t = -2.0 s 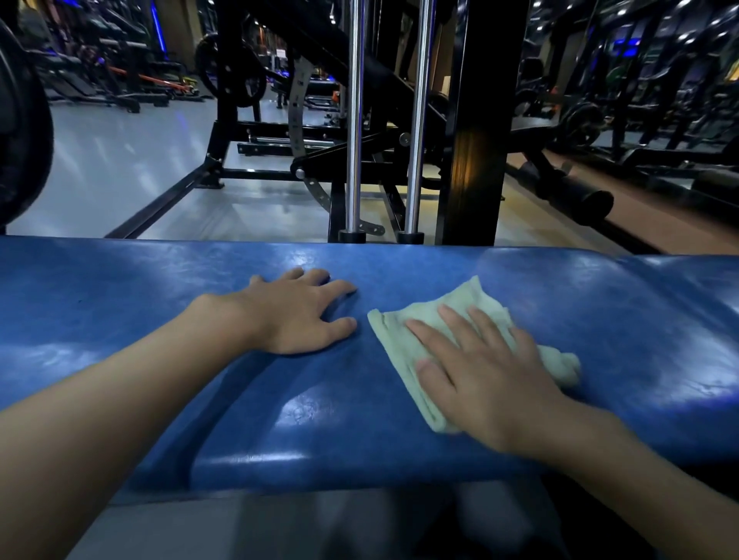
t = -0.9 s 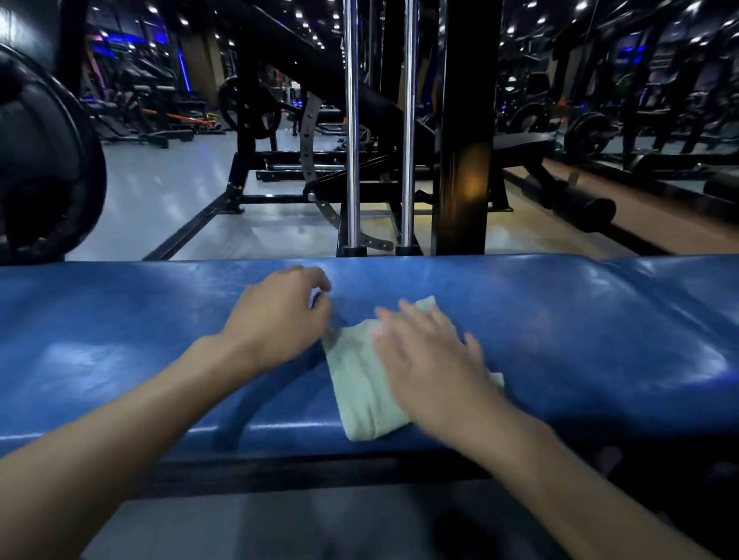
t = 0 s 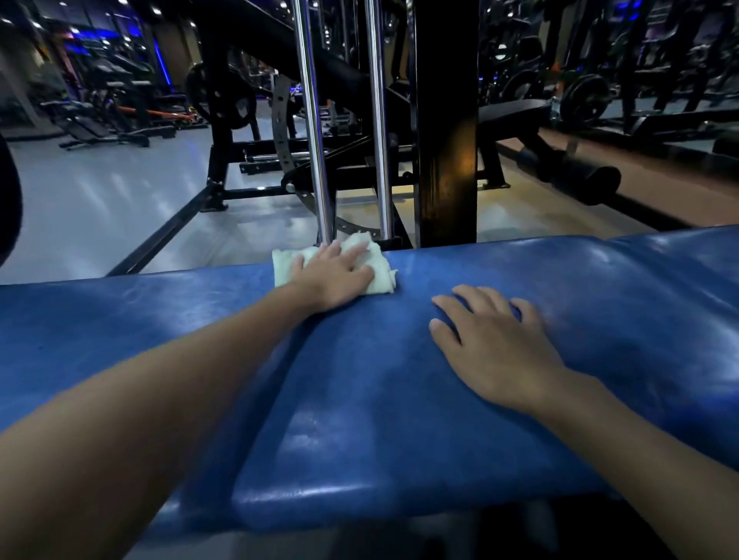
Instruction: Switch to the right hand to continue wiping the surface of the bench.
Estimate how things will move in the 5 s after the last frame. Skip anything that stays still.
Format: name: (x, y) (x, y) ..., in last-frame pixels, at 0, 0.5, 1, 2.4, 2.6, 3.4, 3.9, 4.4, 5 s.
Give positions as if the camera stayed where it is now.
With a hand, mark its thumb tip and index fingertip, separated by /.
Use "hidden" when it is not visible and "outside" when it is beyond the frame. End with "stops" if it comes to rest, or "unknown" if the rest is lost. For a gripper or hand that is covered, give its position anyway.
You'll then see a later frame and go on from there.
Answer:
light green cloth: (335, 266) (332, 346) (322, 381) (295, 324) (296, 274) (240, 430) (275, 272) (223, 447) (256, 275)
left hand: (368, 265)/(366, 247) (385, 356)/(373, 310) (387, 390)/(361, 326) (345, 333)/(329, 290) (336, 279)/(321, 252) (293, 451)/(302, 355) (311, 272)/(301, 250) (281, 477)/(288, 368) (290, 276)/(282, 254)
right hand: (438, 315)/(433, 298) (439, 317)/(435, 297) (412, 314)/(408, 290) (393, 319)/(393, 291) (395, 321)/(394, 292) (356, 324)/(360, 295) (360, 326)/(359, 296) (357, 325)/(361, 299) (341, 318)/(342, 292)

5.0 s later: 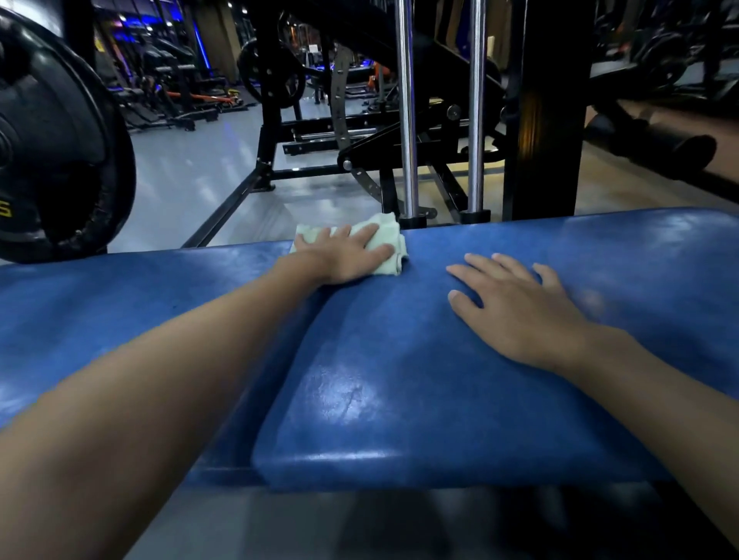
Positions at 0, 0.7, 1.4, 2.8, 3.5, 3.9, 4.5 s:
light green cloth: (352, 246) (333, 407) (328, 266) (298, 307) (285, 270) (279, 273) (230, 338)
left hand: (391, 247)/(374, 226) (403, 431)/(387, 332) (369, 272)/(357, 242) (345, 319)/(340, 274) (321, 276)/(318, 245) (315, 281)/(312, 249) (274, 347)/(281, 294)
right hand: (456, 288)/(448, 263) (430, 273)/(428, 243) (425, 287)/(419, 263) (403, 297)/(398, 270) (365, 296)/(369, 268) (362, 295)/(368, 267) (326, 288)/(333, 264)

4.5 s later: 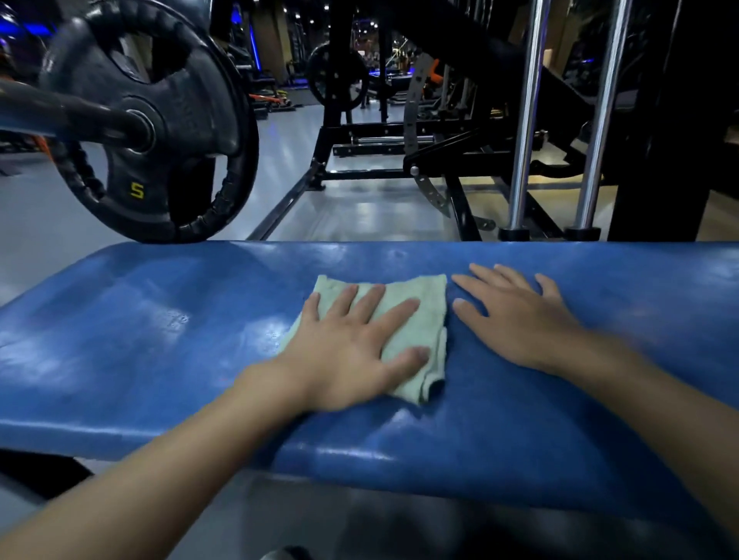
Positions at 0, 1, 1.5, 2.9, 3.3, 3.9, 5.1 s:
light green cloth: (372, 335) (324, 395) (344, 253) (286, 293) (231, 375) (279, 259) (255, 261)
left hand: (427, 349)/(414, 295) (378, 421)/(384, 333) (379, 254)/(370, 231) (325, 301)/(323, 264) (272, 390)/(292, 319) (311, 259)/(307, 237) (286, 263)/(287, 239)
right hand: (457, 294)/(453, 270) (439, 288)/(443, 256) (428, 294)/(428, 268) (390, 285)/(390, 264) (355, 279)/(358, 254) (350, 285)/(353, 263) (312, 283)/(318, 260)

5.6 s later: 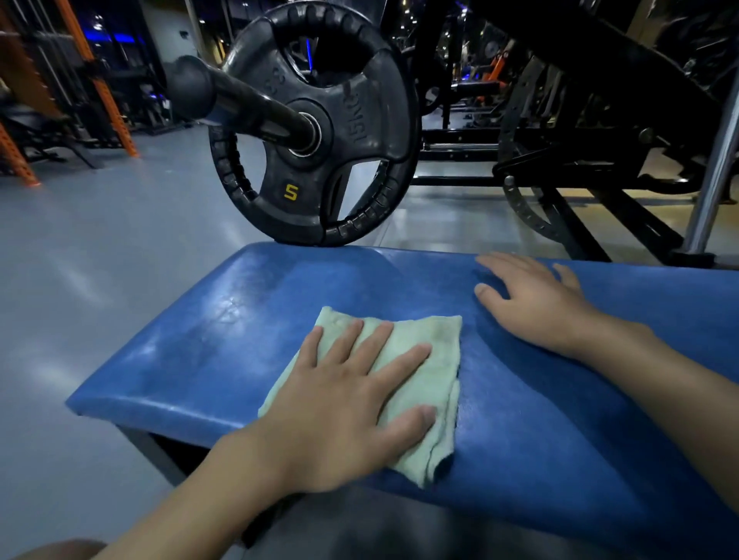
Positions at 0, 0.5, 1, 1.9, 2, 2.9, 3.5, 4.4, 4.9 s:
light green cloth: (372, 387) (382, 266) (325, 395) (306, 340) (276, 383) (282, 302) (244, 307) (183, 353) (257, 260)
left hand: (427, 410)/(426, 331) (420, 269)/(410, 244) (376, 417)/(382, 339) (348, 348)/(354, 299) (320, 398)/(334, 332) (313, 306)/(322, 277) (272, 311)/(285, 280) (205, 359)/(229, 315) (287, 258)/(281, 243)
right hand: (481, 284)/(478, 256) (466, 291)/(458, 270) (464, 290)/(459, 273) (425, 294)/(418, 275) (427, 295)/(419, 276) (387, 295)/(381, 275) (352, 298)/(349, 277) (352, 301)/(351, 286) (401, 289)/(403, 265)

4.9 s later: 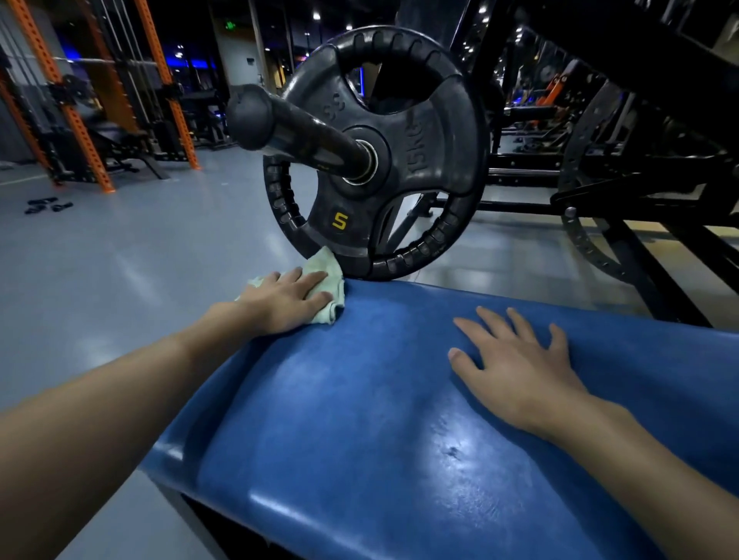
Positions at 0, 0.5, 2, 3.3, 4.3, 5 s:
light green cloth: (298, 290) (396, 311) outside outside outside outside
left hand: (330, 292)/(324, 273) (438, 320)/(432, 289) outside outside outside outside
right hand: (456, 342)/(458, 310) (549, 351)/(546, 324) outside outside outside outside

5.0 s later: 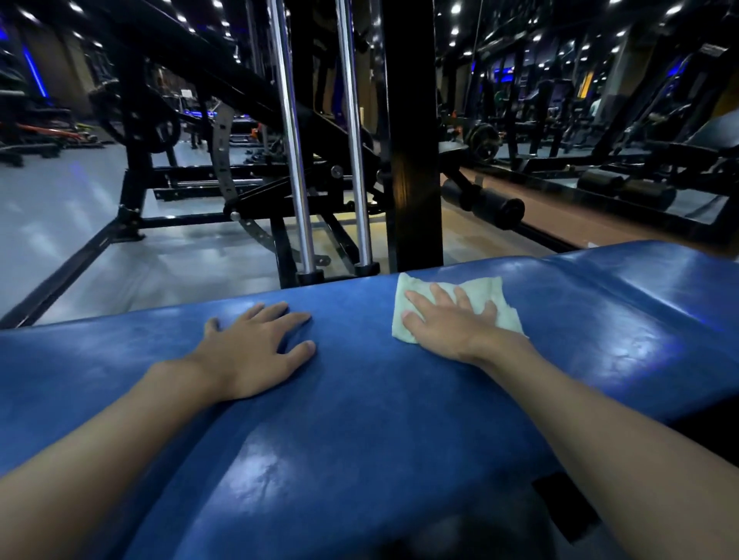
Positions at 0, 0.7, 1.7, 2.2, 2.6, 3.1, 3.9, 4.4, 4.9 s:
light green cloth: (455, 312) (313, 339) (145, 370) outside outside outside outside outside (42, 479)
left hand: (314, 336)/(311, 309) (218, 328)/(229, 305) (182, 365)/(187, 328) outside/(0, 357) outside outside outside (47, 463)/(69, 399) outside
right hand: (407, 312)/(407, 289) (280, 322)/(278, 299) (291, 350)/(290, 332) (43, 403)/(51, 364) outside outside (93, 430)/(134, 382) (207, 412)/(218, 370) (33, 428)/(59, 379)

